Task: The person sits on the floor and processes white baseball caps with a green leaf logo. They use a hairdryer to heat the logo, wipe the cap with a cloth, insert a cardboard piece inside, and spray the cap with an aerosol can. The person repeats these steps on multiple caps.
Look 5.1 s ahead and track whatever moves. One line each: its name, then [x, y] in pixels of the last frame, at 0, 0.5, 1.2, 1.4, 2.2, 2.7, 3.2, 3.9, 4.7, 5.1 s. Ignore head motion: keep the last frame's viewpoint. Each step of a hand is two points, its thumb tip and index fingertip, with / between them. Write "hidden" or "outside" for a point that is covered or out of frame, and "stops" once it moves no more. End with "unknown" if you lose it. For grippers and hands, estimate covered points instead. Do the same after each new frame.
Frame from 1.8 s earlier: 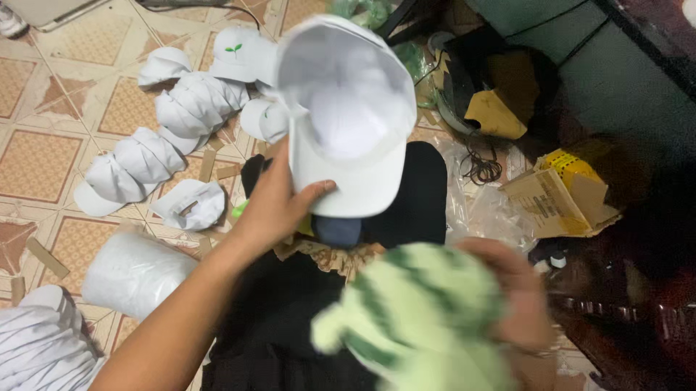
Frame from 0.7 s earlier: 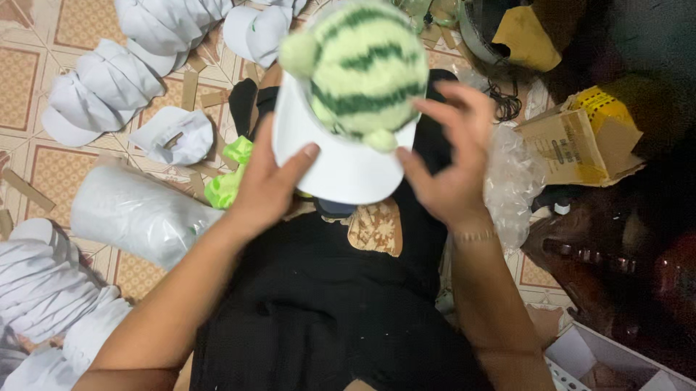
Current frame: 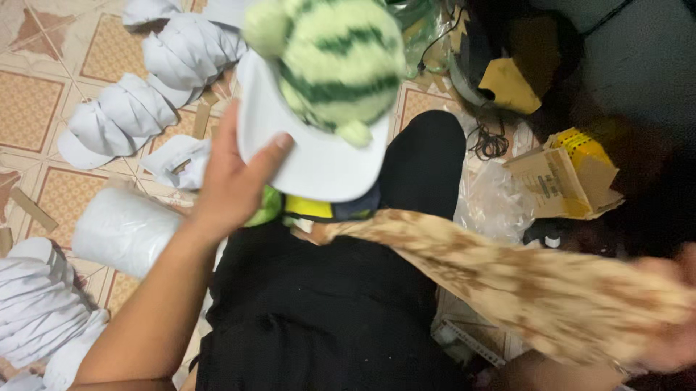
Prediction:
white baseball cap with green leaf logo: [313, 125] [368, 223] [353, 203] [348, 198] [280, 156] [205, 140] [335, 221] [332, 218] [336, 191] [339, 186]
green striped watermelon plush toy: [332, 60] [422, 139] [390, 151] [390, 151] [312, 67] [219, 53] hidden hidden hidden hidden
brown and beige patterned cloth: [522, 282] [392, 165] [384, 191] [382, 205] [329, 147] [248, 124] hidden hidden hidden hidden
lime green patterned cloth: [264, 206] [264, 206] [264, 206] [264, 206] [264, 206] [338, 206] [359, 177] [357, 177] [362, 163] [369, 167]
navy and yellow fabric mitt: [329, 205] [329, 205] [329, 205] [329, 205] [329, 205] [357, 247] [395, 219] [406, 210] [359, 214] [357, 215]
left hand: [285, 140]/[274, 107] [337, 216]/[338, 177] [328, 213]/[321, 198] [324, 211]/[310, 157] [244, 162]/[217, 119] [181, 157]/[133, 101] [314, 216]/[310, 171] [312, 227]/[313, 172] [361, 260]/[336, 224] [347, 269]/[338, 269]
right hand: [571, 218]/[566, 207] [349, 206]/[354, 163] [373, 219]/[375, 206] [404, 216]/[421, 199] [426, 155]/[428, 138] [380, 214]/[383, 189] [336, 236]/[354, 183] [340, 230]/[344, 212] [366, 222]/[376, 201] [366, 229]/[365, 222]

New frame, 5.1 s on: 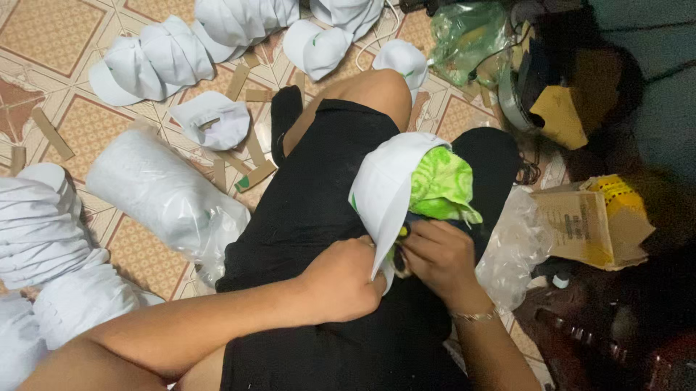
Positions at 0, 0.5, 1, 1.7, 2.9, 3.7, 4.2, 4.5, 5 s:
white baseball cap with green leaf logo: [389, 193] [394, 187] [386, 191] [465, 172] outside [384, 12] outside [426, 14] [425, 43]
navy and yellow fabric mitt: [411, 230] [431, 216] hidden hidden hidden hidden hidden hidden hidden
white handheld dryer: hidden hidden hidden hidden [382, 127] [336, 191] [458, 150] [532, 150] [473, 141]
left hand: [378, 279]/[366, 275] [391, 261]/[378, 242] [383, 252]/[382, 179] [465, 310]/[514, 254] [412, 68]/[414, 39] [359, 52]/[366, 39] [389, 65]/[392, 49] [405, 76]/[409, 48] [410, 92]/[413, 70]
right hand: [402, 242]/[404, 236] [384, 235]/[397, 224] [391, 220]/[393, 195] [417, 210]/[433, 189] [453, 42]/[446, 20] [328, 197]/[336, 183] [433, 147]/[428, 154] [501, 145]/[492, 152] [452, 134]/[445, 154]

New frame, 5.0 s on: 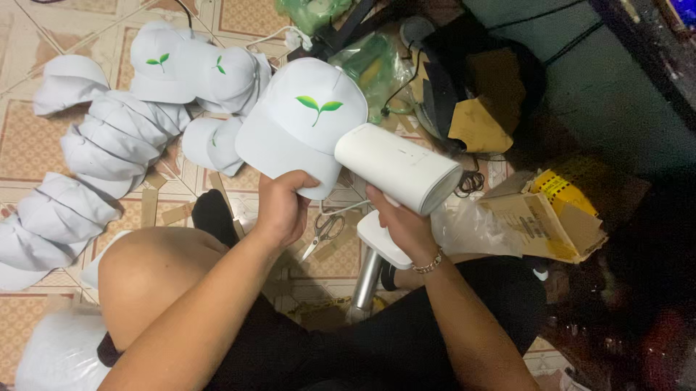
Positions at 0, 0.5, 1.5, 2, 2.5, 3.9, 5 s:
white handheld dryer: [396, 185] [405, 174] [381, 186] [399, 166] [406, 165] [408, 175] [398, 189]
left hand: [311, 178]/[307, 151] [317, 187]/[314, 161] [315, 189]/[310, 173] [309, 188]/[306, 171] [306, 189]/[301, 166] [300, 194]/[303, 176] [304, 198]/[307, 181]
right hand: [372, 189]/[374, 207] [377, 184]/[377, 198] [361, 190]/[364, 194] [375, 186]/[378, 196] [385, 190]/[387, 200] [383, 197]/[387, 213] [377, 212]/[378, 224]

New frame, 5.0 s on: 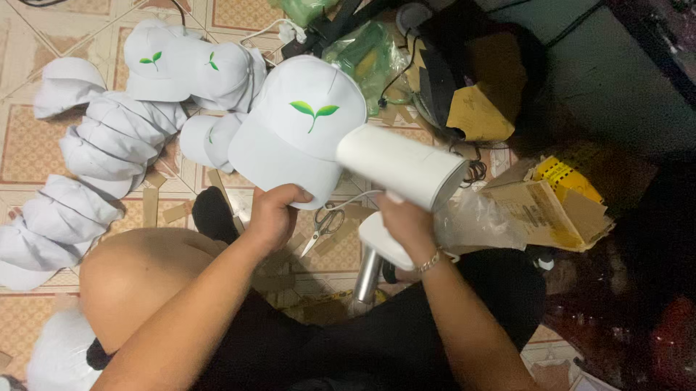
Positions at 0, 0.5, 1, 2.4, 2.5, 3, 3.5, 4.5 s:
white baseball cap with green leaf logo: [299, 128] [312, 137] [310, 152] [300, 152] [299, 152] [291, 145] [282, 135] [274, 105]
white handheld dryer: [398, 182] [431, 167] [417, 183] [391, 196] [410, 179] [385, 197] [405, 176] [323, 224]
left hand: [301, 194]/[303, 178] [304, 202]/[309, 201] [296, 209]/[301, 207] [294, 203]/[301, 178] [293, 203]/[301, 180] [291, 203]/[297, 183] [284, 203]/[286, 181] [251, 179]/[262, 143]
right hand: [377, 206]/[379, 218] [403, 188]/[398, 183] [396, 181]/[402, 173] [388, 198]/[387, 182] [392, 195]/[393, 179] [383, 206]/[381, 189] [388, 194]/[390, 204] [321, 239]/[315, 216]

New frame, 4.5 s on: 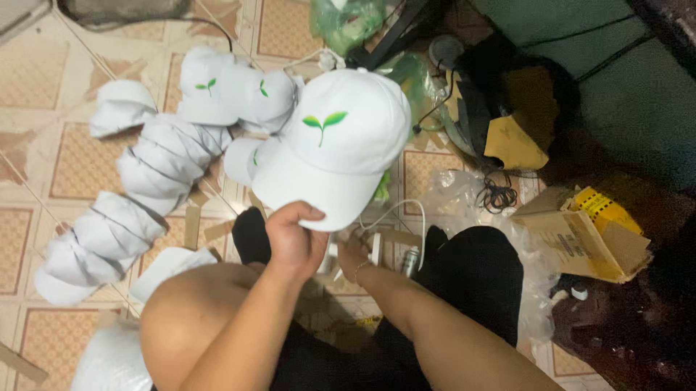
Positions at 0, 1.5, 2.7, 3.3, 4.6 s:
white baseball cap with green leaf logo: [335, 147] [386, 327] [504, 255] [408, 315] [319, 212]
green striped watermelon plush toy: hidden [319, 293] hidden outside outside
brown and beige patterned cloth: hidden [435, 360] outside [434, 378] [434, 378]
lime green patterned cloth: [382, 187] outside outside outside outside
navy and yellow fabric mitt: hidden [416, 387] outside hidden hidden
white handheld dryer: [350, 252] hidden [370, 256] stops
left hand: [313, 214]/[320, 180] outside/[421, 365] outside/[298, 364] outside/[401, 318] [327, 250]/[308, 247]
right hand: [349, 267]/[343, 243] [464, 359]/[444, 342] [568, 315]/[568, 298] outside [412, 179]/[417, 188]

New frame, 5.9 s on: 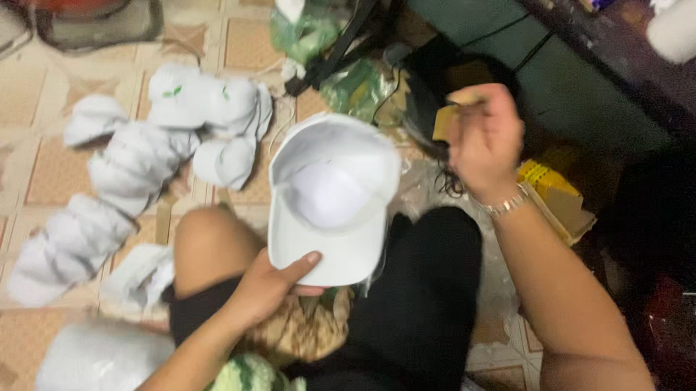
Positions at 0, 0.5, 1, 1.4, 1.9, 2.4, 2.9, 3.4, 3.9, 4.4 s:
white baseball cap with green leaf logo: [332, 199] [360, 283] [359, 281] [352, 284] [353, 279] [336, 272] [339, 270] [339, 270] [324, 293] [340, 296]
brown cardboard strip: [465, 98] [347, 262] [341, 272] [350, 290] [341, 294] [339, 294] [336, 295] [339, 287] [320, 307] [343, 298]
left hand: [314, 259]/[318, 247] [321, 330]/[305, 310] [327, 313]/[328, 285] [336, 320]/[333, 295] [339, 305]/[334, 289] [341, 292]/[320, 287] [328, 316]/[312, 305] [302, 264]/[277, 231] [275, 289]/[286, 263] [318, 315]/[320, 272]
right hand: [458, 126]/[453, 117] [369, 272]/[357, 258] [354, 277]/[354, 260] [352, 285]/[344, 273] [347, 299]/[347, 293] [370, 320]/[347, 291] [355, 329]/[340, 305] [373, 262]/[388, 233] [378, 290]/[360, 275] [368, 337]/[363, 295]

